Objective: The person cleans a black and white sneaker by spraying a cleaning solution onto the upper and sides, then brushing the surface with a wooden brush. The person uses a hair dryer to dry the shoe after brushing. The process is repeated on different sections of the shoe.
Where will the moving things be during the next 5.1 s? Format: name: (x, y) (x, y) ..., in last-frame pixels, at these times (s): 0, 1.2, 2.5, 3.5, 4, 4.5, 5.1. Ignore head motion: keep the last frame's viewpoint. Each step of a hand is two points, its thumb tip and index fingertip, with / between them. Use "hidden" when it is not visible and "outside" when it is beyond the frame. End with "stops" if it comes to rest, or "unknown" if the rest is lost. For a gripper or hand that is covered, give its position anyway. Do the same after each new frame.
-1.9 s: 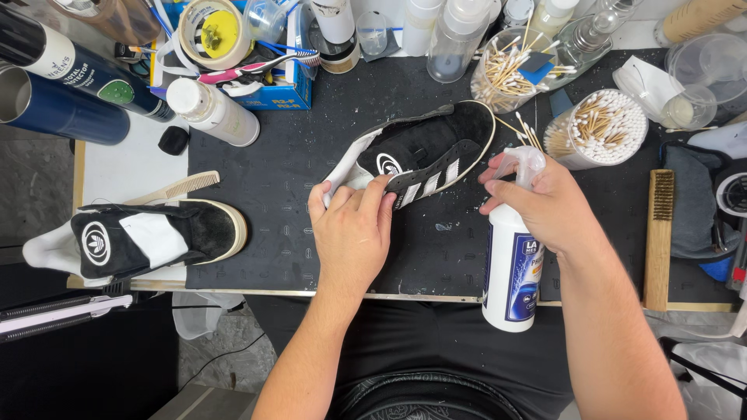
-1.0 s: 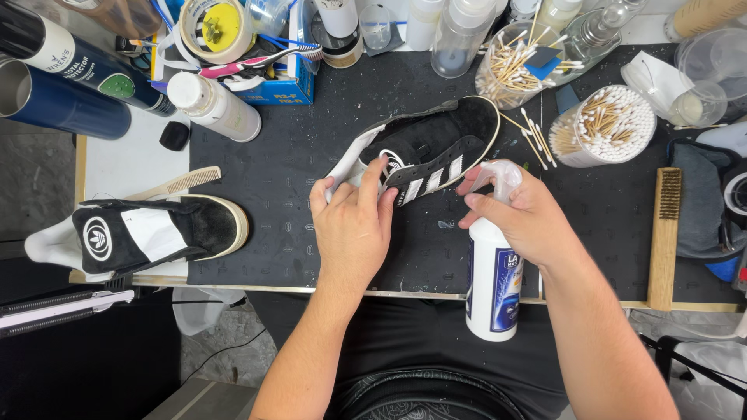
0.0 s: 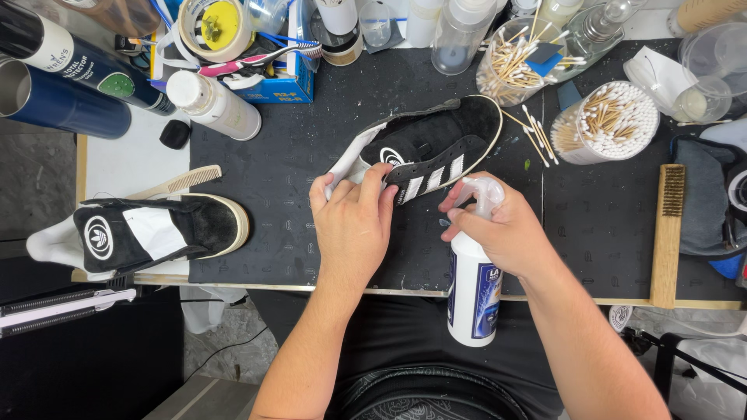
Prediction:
white spray bottle with blue label: (475, 271) (471, 213) (535, 208) (532, 209) (547, 203) (541, 202) (529, 206)
left hand: (393, 186)/(386, 168) (396, 180)/(382, 188) (399, 191)/(388, 178) stops
right hand: (454, 215)/(454, 198) (452, 213)/(452, 188) (443, 213)/(442, 194) (432, 215)/(434, 205) (443, 199)/(463, 196) (435, 202)/(446, 192) (422, 209)/(435, 199)

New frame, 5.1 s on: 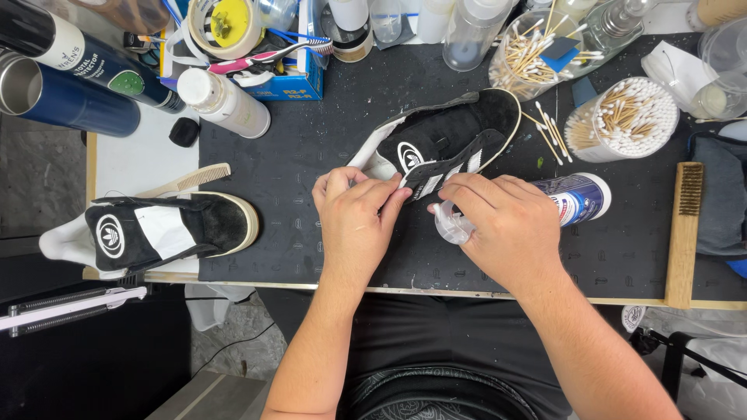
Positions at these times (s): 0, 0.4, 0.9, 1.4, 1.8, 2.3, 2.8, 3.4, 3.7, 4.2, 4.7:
white spray bottle with blue label: (546, 205) (573, 204) (563, 204) (551, 211) (552, 213) (584, 214) (592, 211) (606, 223) (606, 219) (610, 217) (620, 217)
right hand: (434, 208)/(447, 197) (458, 199)/(479, 192) (451, 204)/(463, 195) (434, 210)/(452, 203) (434, 211)/(451, 201) (471, 200)/(491, 197) (489, 197)/(492, 186) (487, 195)/(507, 194) (486, 195)/(508, 194) (487, 189)/(512, 183) (496, 182)/(519, 176)

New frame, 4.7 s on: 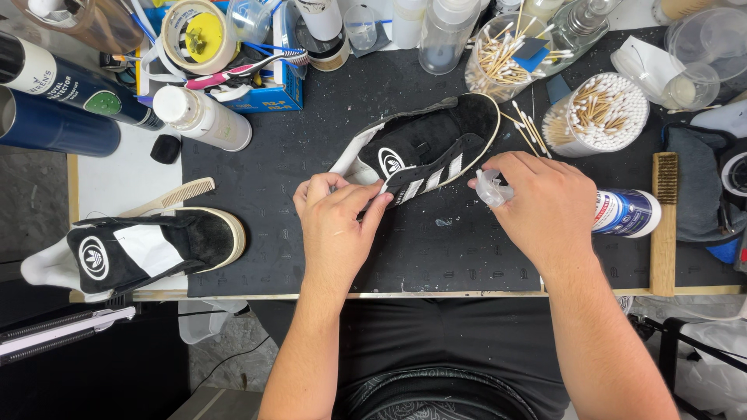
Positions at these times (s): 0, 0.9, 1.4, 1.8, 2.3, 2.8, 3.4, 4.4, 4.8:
white spray bottle with blue label: (589, 208) (598, 213) (599, 208) (581, 207) (555, 205) (537, 206) (525, 206) (563, 206) (589, 201)
right hand: (472, 181)/(492, 174) (487, 179)/(502, 175) (482, 188)/(503, 183) (458, 215)/(481, 198) (436, 223)/(458, 203) (421, 235)/(441, 216) (412, 237)/(430, 213) (448, 222)/(468, 205) (461, 201)/(489, 188)

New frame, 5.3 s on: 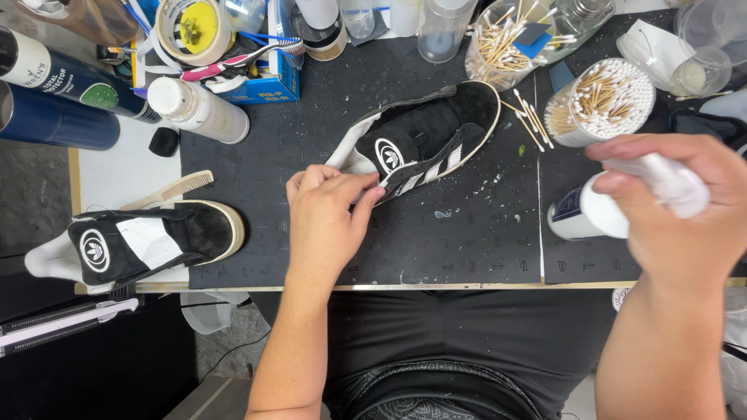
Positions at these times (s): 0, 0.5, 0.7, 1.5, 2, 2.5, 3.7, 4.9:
black sneaker with white stripes: (416, 138) (423, 141) (422, 147) (412, 156) (408, 199) (401, 149) stops
white spray bottle with blue label: (613, 201) (639, 223) (642, 219) (627, 209) (622, 210) (575, 242) (548, 256) (497, 263)
left hand: (382, 186)/(375, 173) (417, 96)/(410, 94) (403, 100)/(394, 102) (392, 199)/(351, 181) (364, 192)/(377, 131) (365, 164)/(339, 119) (413, 192)/(416, 196) (416, 193)/(420, 196)
right hand: (600, 171)/(625, 160) (654, 245)/(698, 171) (666, 243)/(701, 163) (601, 233)/(674, 155) (595, 240)/(686, 144) (564, 254)/(573, 165) (542, 254)/(523, 204) (480, 253)/(467, 200)

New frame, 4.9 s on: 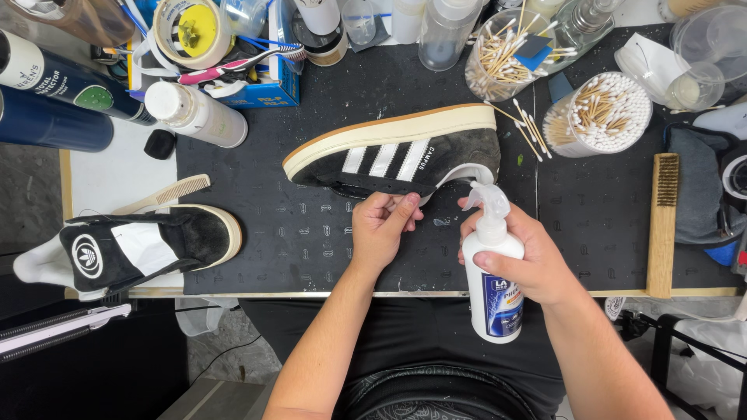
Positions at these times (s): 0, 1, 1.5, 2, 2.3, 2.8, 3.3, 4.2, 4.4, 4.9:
white spray bottle with blue label: (494, 268) (482, 260) (475, 259) (479, 256) (480, 254) (469, 258) (456, 256) (473, 277) (486, 276) (486, 271)
left hand: (414, 198)/(417, 202) (415, 200)/(416, 207) (417, 201)/(416, 208) (417, 201)/(417, 208) (417, 200)/(417, 208) (417, 201)/(416, 211) (418, 200)/(417, 209) (416, 201)/(417, 206) (420, 203)/(419, 209) (429, 212)/(431, 205)
right hand: (477, 259)/(464, 206) (474, 249)/(460, 194) (458, 245)/(449, 190) (465, 239)/(456, 182) (467, 235)/(461, 183) (453, 247)/(440, 189) (436, 239)/(427, 187) (451, 270)/(430, 214) (466, 270)/(448, 212) (470, 261)/(456, 205)

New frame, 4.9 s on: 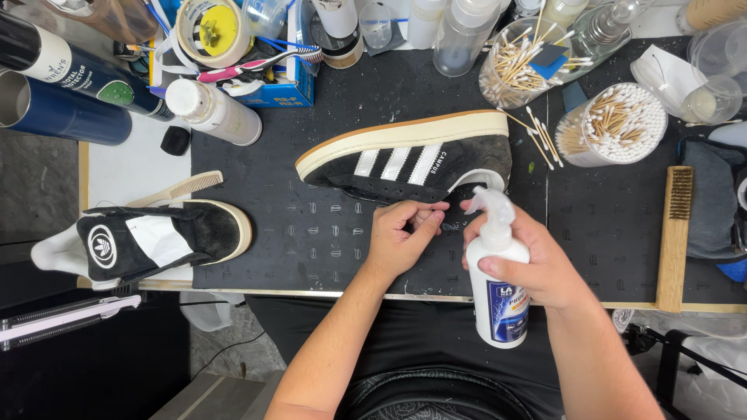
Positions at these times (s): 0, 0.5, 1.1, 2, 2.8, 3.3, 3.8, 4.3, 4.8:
white spray bottle with blue label: (498, 275) (509, 276) (506, 277) (568, 240) (579, 244) (587, 247) (572, 233) (548, 236) (546, 238)
right hand: (483, 265)/(469, 208) (494, 266)/(478, 209) (487, 268)/(470, 211) (522, 215)/(520, 181) (532, 213)/(527, 185) (543, 214)/(533, 190) (528, 200)/(522, 180) (506, 195)/(501, 169) (504, 189)/(501, 166)

